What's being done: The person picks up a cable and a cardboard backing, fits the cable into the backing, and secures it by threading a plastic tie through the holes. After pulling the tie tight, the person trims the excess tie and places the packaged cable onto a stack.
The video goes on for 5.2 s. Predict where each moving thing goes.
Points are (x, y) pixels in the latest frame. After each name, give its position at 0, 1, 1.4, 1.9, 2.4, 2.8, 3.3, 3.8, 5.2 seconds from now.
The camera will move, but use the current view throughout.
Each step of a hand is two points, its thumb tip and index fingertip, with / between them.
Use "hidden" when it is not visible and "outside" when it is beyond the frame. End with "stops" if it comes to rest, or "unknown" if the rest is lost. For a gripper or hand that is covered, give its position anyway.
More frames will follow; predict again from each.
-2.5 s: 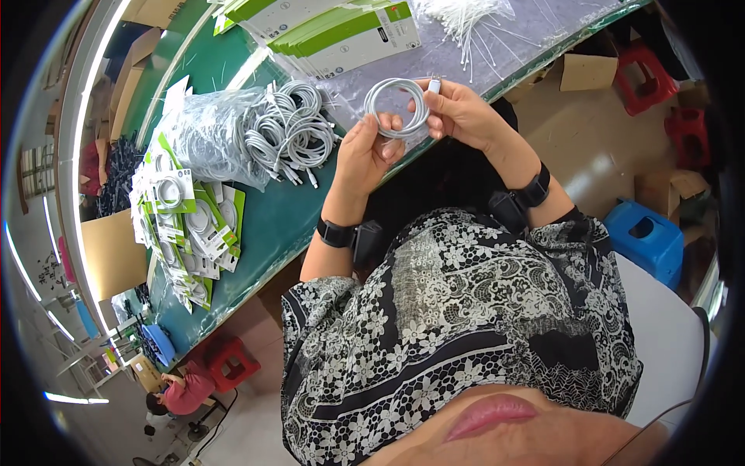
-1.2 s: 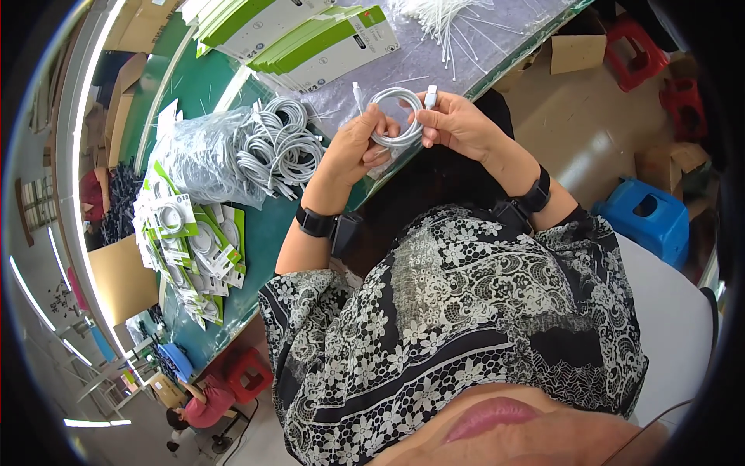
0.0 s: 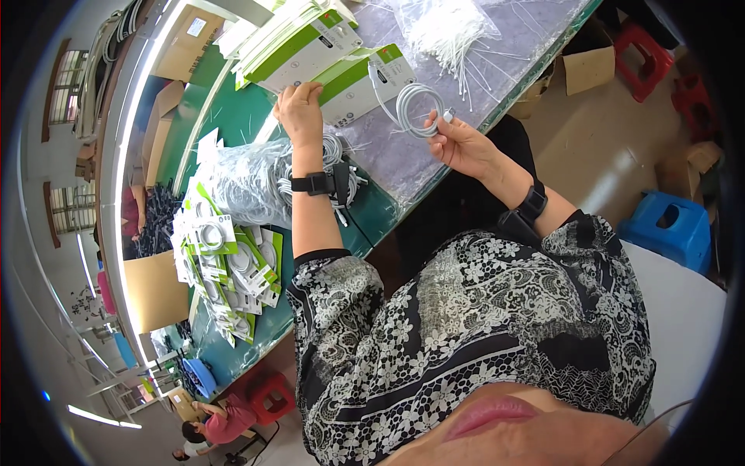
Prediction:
coiled white USB cable: (419, 110) (416, 116) (408, 90) (424, 79) (409, 102) (415, 110) (403, 128) (405, 121) (409, 94)
green and white backing card: (361, 86) (365, 84) (391, 72) (408, 94) (399, 112) (410, 120) (408, 134) (412, 127) (422, 93)
white plastic tie: hidden hidden hidden hidden hidden hidden hidden (490, 62) (442, 130)
left hand: (320, 89)/(317, 88) (332, 82)/(323, 81) (347, 80)/(345, 85) (413, 127)/(413, 112) (409, 119)/(402, 108) (415, 133)/(410, 118) (404, 143)/(395, 129) (405, 138)/(398, 122) (396, 112)/(415, 102)
right hand: (443, 117)/(432, 116) (442, 121)/(431, 118) (432, 102)/(427, 101) (439, 93)/(447, 98) (429, 119)/(434, 108) (438, 136)/(433, 120) (473, 83)/(476, 75) (482, 82)/(490, 79) (466, 133)/(463, 127)

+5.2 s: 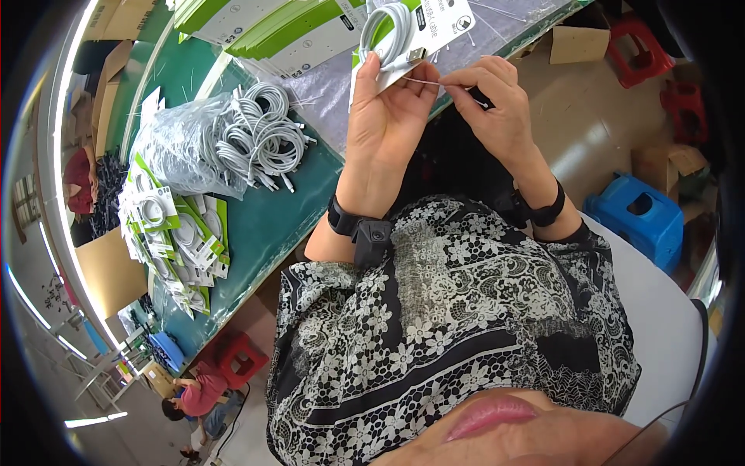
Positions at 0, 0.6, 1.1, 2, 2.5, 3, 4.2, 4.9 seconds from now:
coiled white USB cable: (387, 35) (392, 38) (352, 35) hidden hidden hidden hidden hidden
green and white backing card: (407, 35) (413, 36) (360, 34) (349, 31) (347, 26) (347, 26) (338, 31) (339, 31)
white plastic tie: (425, 82) (424, 84) (400, 84) (400, 90) (402, 85) (394, 85) (392, 91) (391, 94)
left hand: (368, 56)/(393, 45) (370, 58)/(393, 46) (334, 62)/(354, 54) (333, 66)/(347, 56) (334, 67)/(348, 58) (332, 70)/(345, 59) (330, 75)/(338, 69) (333, 75)/(341, 68)
right hand: (455, 88)/(452, 80) (447, 89)/(445, 81) (447, 88)/(447, 81) (440, 68)/(448, 71) (434, 94)/(445, 89) (428, 94)/(434, 86) (424, 101)/(427, 94) (423, 98)/(428, 92)

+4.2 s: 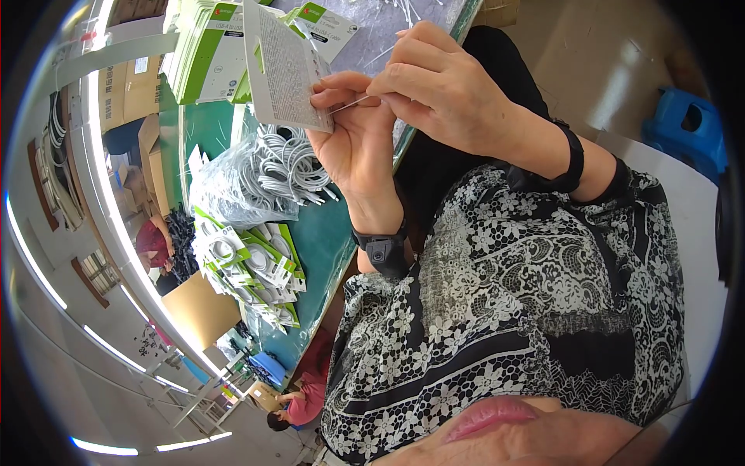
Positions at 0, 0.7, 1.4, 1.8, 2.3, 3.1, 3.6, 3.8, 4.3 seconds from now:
coiled white USB cable: hidden hidden (334, 58) (346, 57) (359, 66) (378, 65) (489, 82) (523, 108) (519, 119)
green and white backing card: (285, 70) (286, 69) (374, 48) (377, 52) (367, 69) (371, 70) (433, 85) (459, 95) (459, 101)
white plastic tie: (352, 103) (352, 106) (352, 124) (388, 113) (405, 115) hidden hidden hidden hidden
left hand: (299, 110)/(303, 101) (302, 108)/(305, 99) (329, 89)/(352, 59) (352, 87)/(366, 62) (375, 96)/(369, 70) (392, 100)/(366, 80) (405, 106)/(383, 98) (406, 107)/(387, 103) (410, 115)/(388, 114)
right hand: (393, 95)/(382, 91) (391, 93)/(383, 89) (392, 89)/(385, 78) (427, 90)/(415, 74) (423, 85)/(389, 77) (418, 100)/(408, 97) (413, 109)/(403, 78) (426, 101)/(411, 61) (388, 93)/(409, 61)

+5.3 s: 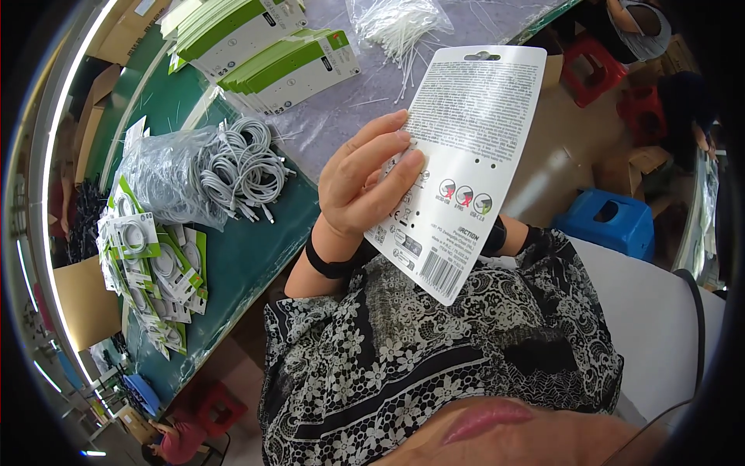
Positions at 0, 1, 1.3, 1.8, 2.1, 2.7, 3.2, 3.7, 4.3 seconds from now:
coiled white USB cable: hidden (386, 104) (385, 106) (392, 113) (417, 125) (388, 111) (390, 118) (380, 110) (384, 116)
green and white backing card: (460, 169) (380, 96) (375, 98) (377, 102) (403, 121) (376, 102) (396, 110) (395, 109) (383, 117)
white plastic tie: hidden (409, 142) (405, 133) (404, 130) (402, 133) (400, 140) (394, 150) (386, 141) (393, 142)
left hand: (420, 161)/(415, 150) (384, 125)/(372, 105) (382, 125)/(369, 105) (387, 129)/(368, 109) (404, 139)/(387, 120) (383, 134)/(378, 116) (380, 137)/(389, 123) (370, 136)/(381, 122) (384, 144)/(381, 120)
right hand: (419, 165)/(387, 151) (416, 127)/(417, 118) (416, 130)/(417, 119) (418, 129)/(416, 120) (420, 132)/(425, 124) (457, 99)/(456, 89) (409, 133)/(405, 108) (413, 133)/(409, 124) (426, 141)/(413, 126)

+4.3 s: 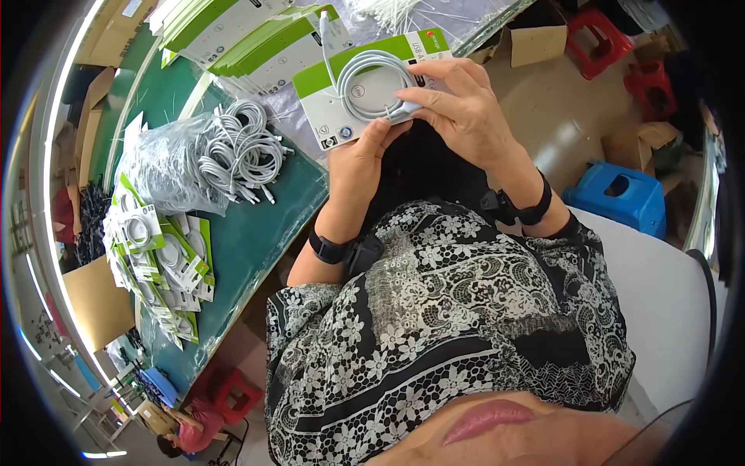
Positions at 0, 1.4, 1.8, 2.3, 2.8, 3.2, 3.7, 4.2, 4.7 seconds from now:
coiled white USB cable: (376, 86) (362, 94) (363, 90) (376, 90) (381, 88) (393, 90) (406, 136) (403, 91) (411, 101)
green and white backing card: (375, 87) (365, 99) (383, 88) (389, 92) (389, 91) (397, 89) (398, 129) (401, 91) (403, 102)
white plastic tie: (388, 112) hidden (380, 115) (380, 125) (380, 133) hidden hidden hidden hidden
left hand: (378, 114)/(374, 91) (382, 117)/(373, 104) (368, 112)/(374, 98) (369, 109)/(377, 101) (367, 107)/(372, 96) (319, 105)/(333, 84) (374, 125)/(382, 110) (381, 111)/(387, 100) (392, 123)/(396, 106)
right hand: (424, 110)/(407, 94) (394, 90)/(403, 90) (443, 78)/(434, 75) (404, 114)/(391, 99) (396, 138)/(387, 131) (431, 104)/(420, 110) (433, 114)/(432, 117) (408, 121)/(405, 105) (422, 120)/(419, 100)

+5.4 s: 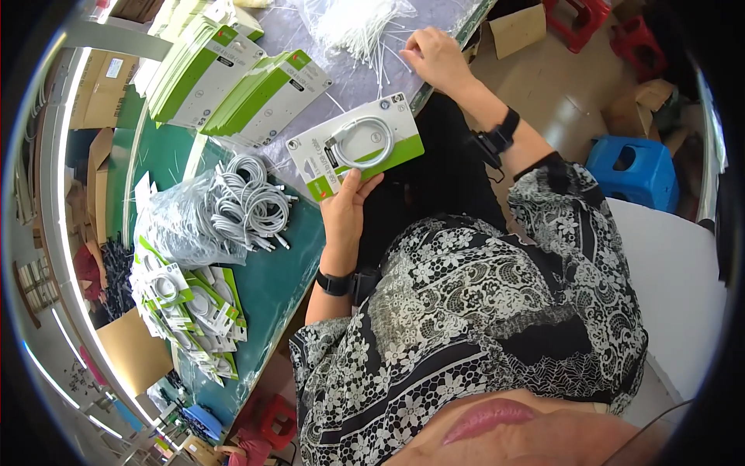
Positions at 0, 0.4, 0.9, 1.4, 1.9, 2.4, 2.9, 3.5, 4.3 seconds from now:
coiled white USB cable: (363, 143) (373, 138) (325, 133) (286, 112) (289, 114) (292, 117) (296, 119) (331, 100) (344, 98)
green and white backing card: (356, 146) (367, 139) (335, 124) (296, 113) (261, 132) (255, 135) (307, 116) (333, 100) (338, 100)
white plastic tie: (398, 52) (413, 34) (419, 45) (370, 125) (316, 146) (304, 158) (320, 155) (359, 141) (367, 118)
left hand: (352, 171)/(350, 154) (359, 168)/(358, 151) (324, 165)/(332, 147) (289, 145)/(298, 136) (296, 154)/(295, 152) (294, 154)/(292, 154) (309, 148)/(322, 129) (332, 137)/(340, 117) (331, 146)/(338, 116)
right hand: (403, 56)/(413, 48) (424, 32)/(430, 27) (437, 43)/(434, 36) (401, 132)/(385, 121) (344, 142)/(335, 133) (334, 149)/(326, 143) (342, 137)/(328, 132) (381, 129)/(367, 125) (386, 123)/(384, 121)

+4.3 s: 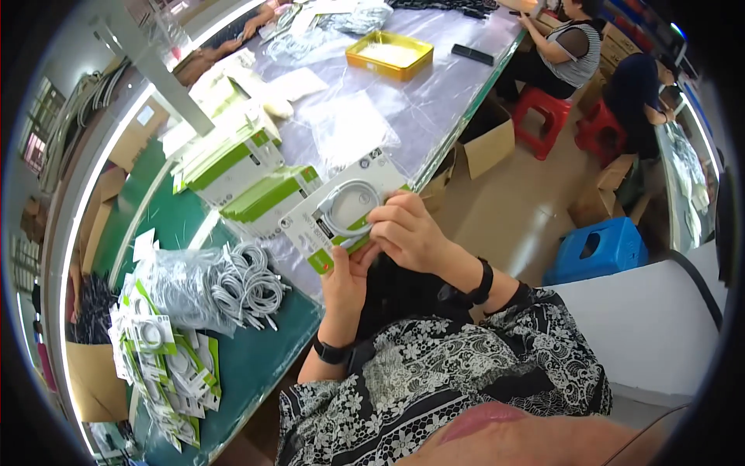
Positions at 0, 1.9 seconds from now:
green and white backing card: (347, 210) (384, 250)
left hand: (336, 245)/(344, 222) (350, 269)/(332, 256)
right hand: (381, 232)/(381, 231) (375, 250)/(378, 241)

